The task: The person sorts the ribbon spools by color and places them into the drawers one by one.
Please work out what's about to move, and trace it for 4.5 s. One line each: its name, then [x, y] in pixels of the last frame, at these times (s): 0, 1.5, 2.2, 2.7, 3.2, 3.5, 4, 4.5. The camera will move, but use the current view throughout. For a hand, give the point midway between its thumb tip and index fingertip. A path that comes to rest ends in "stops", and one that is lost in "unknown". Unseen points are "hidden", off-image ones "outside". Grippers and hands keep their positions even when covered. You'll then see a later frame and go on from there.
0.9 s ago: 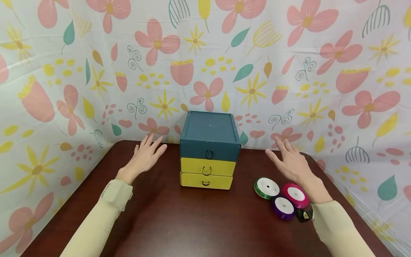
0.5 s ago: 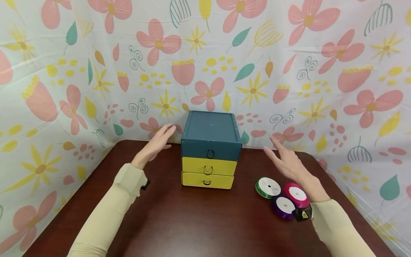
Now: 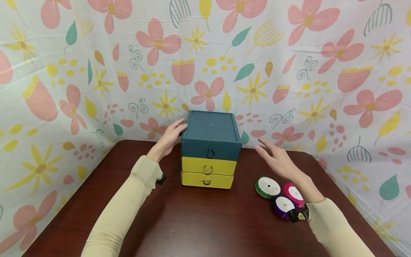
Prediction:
teal drawer with black loop handle: [211, 150] [211, 148] [211, 149] [211, 151] [212, 153] [211, 154] [211, 157] [211, 160]
right hand: [264, 143] [214, 158] [215, 160] [215, 163] [215, 165] [215, 167] [215, 170] [215, 175]

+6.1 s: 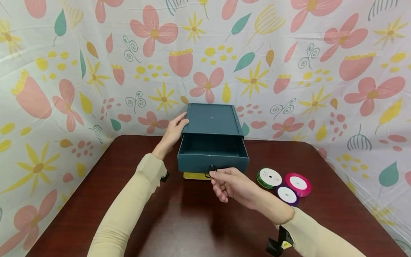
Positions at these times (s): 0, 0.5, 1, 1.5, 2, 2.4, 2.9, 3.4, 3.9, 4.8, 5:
right hand: [219, 181] [219, 184] [218, 188] [221, 193] [239, 188] [263, 173] [277, 158] [273, 161] [270, 168] [270, 175] [271, 175]

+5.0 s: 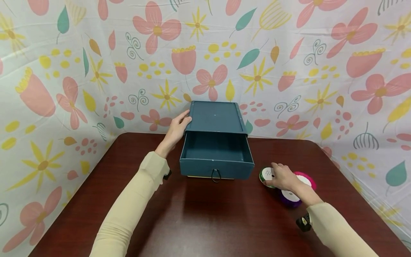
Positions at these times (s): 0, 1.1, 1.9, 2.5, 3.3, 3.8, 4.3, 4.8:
green ribbon spool: [270, 176] [265, 168] [264, 157] [266, 150] [264, 140] [260, 136] [258, 134] [247, 136]
right hand: [274, 174] [269, 165] [269, 153] [269, 145] [269, 135] [265, 130] [262, 128] [250, 130]

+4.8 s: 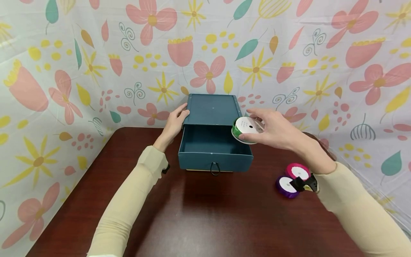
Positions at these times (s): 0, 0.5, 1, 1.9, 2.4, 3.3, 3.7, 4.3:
green ribbon spool: [246, 130] [230, 132] [222, 135] [220, 141] [217, 142] [218, 146] stops
right hand: [249, 123] [233, 127] [224, 133] [223, 141] [222, 143] [230, 157] [226, 180] [219, 181]

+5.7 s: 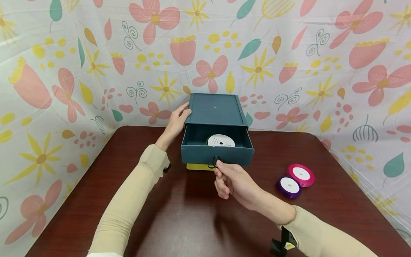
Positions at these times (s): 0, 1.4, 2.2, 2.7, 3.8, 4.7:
teal drawer with black loop handle: [217, 151] [217, 142] [217, 139] [217, 136] stops
right hand: [224, 172] [224, 156] [224, 150] [223, 147] [223, 159] [218, 159]

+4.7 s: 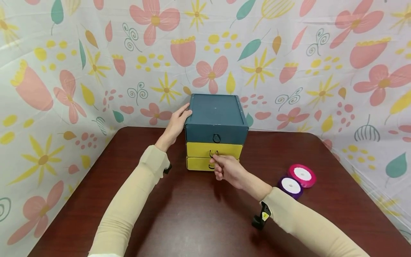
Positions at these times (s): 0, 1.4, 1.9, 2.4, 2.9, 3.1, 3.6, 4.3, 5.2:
yellow drawer with black loop handle: [214, 151] [214, 157] [214, 159] [215, 161] [214, 163] [214, 164] [214, 167] [214, 171] [215, 176]
right hand: [218, 160] [219, 170] [219, 174] [220, 178] [220, 181] [220, 182] [220, 185] [219, 192] [221, 198]

